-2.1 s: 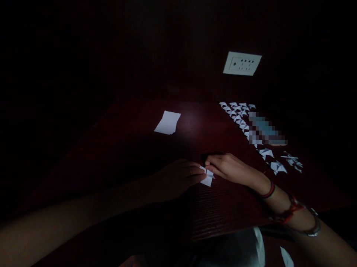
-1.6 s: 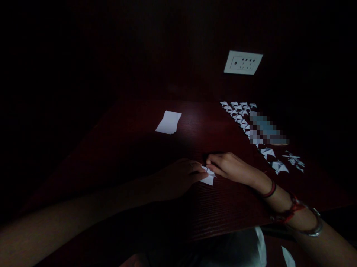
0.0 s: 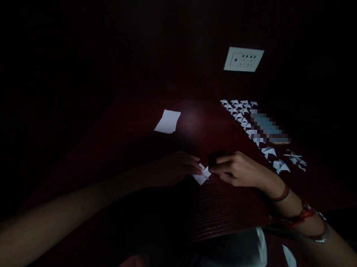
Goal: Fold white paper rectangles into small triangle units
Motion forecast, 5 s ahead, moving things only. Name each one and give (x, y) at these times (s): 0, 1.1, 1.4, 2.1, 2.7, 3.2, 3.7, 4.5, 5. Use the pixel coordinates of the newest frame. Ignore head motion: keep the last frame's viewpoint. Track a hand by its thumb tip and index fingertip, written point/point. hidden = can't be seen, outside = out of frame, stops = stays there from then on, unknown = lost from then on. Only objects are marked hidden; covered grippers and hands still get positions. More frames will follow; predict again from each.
folded white paper piece: (202, 175) (201, 168) (205, 169) (208, 170) (208, 170) (207, 172) stops
left hand: (186, 171)/(205, 175) (198, 190)/(207, 175) (198, 186)/(206, 176) (197, 188)/(208, 180) (197, 186)/(208, 175) (197, 183)/(209, 175) (196, 183)/(208, 175) (198, 180)/(210, 175) (198, 180)/(210, 174)
right hand: (220, 173)/(213, 174) (219, 166)/(209, 164) (220, 160)/(210, 156) (212, 164)/(203, 160) (212, 164)/(210, 166) (213, 167)/(211, 170) (215, 172)/(213, 175) (216, 171)/(212, 175) (220, 172)/(209, 172)

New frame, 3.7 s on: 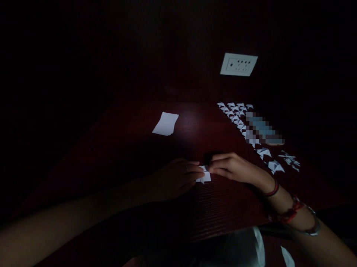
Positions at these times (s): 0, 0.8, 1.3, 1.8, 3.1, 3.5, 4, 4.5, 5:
folded white paper piece: (204, 174) (205, 174) (205, 174) (204, 174) (203, 174) (202, 173) (201, 173) (202, 166) (201, 160)
left hand: (194, 184)/(205, 176) (195, 181)/(207, 176) (195, 181)/(208, 175) (193, 180)/(206, 175) (190, 178)/(206, 174) (192, 177)/(203, 175) (190, 181)/(201, 178) (179, 174)/(199, 171) (191, 174)/(201, 163)
right hand: (212, 172)/(210, 176) (213, 172)/(209, 176) (216, 173)/(206, 173) (221, 172)/(212, 174) (217, 173)/(208, 174) (218, 176)/(208, 177) (219, 175)/(208, 175) (219, 170)/(208, 170) (215, 169)/(208, 169)

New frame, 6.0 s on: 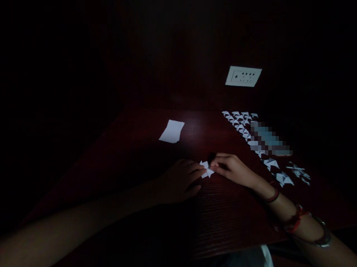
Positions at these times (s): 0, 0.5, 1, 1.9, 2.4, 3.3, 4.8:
left hand: (201, 187)/(209, 172) (201, 186)/(211, 169) (200, 183)/(209, 171) (199, 181)/(209, 171) (199, 180)/(210, 172) (195, 177)/(208, 168) (193, 180)/(205, 176)
right hand: (213, 168)/(211, 170) (213, 166)/(212, 168) (212, 164)/(210, 164) (221, 172)/(208, 169) (222, 172)/(209, 170) (215, 175)/(211, 173) (219, 178)/(212, 178)

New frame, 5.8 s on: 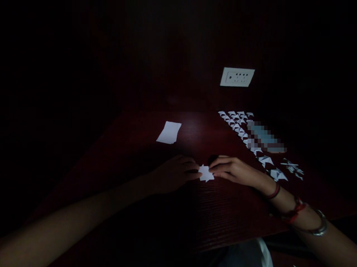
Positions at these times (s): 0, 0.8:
left hand: (190, 178)/(203, 177) (195, 186)/(205, 177)
right hand: (216, 177)/(210, 176) (211, 184)/(210, 178)

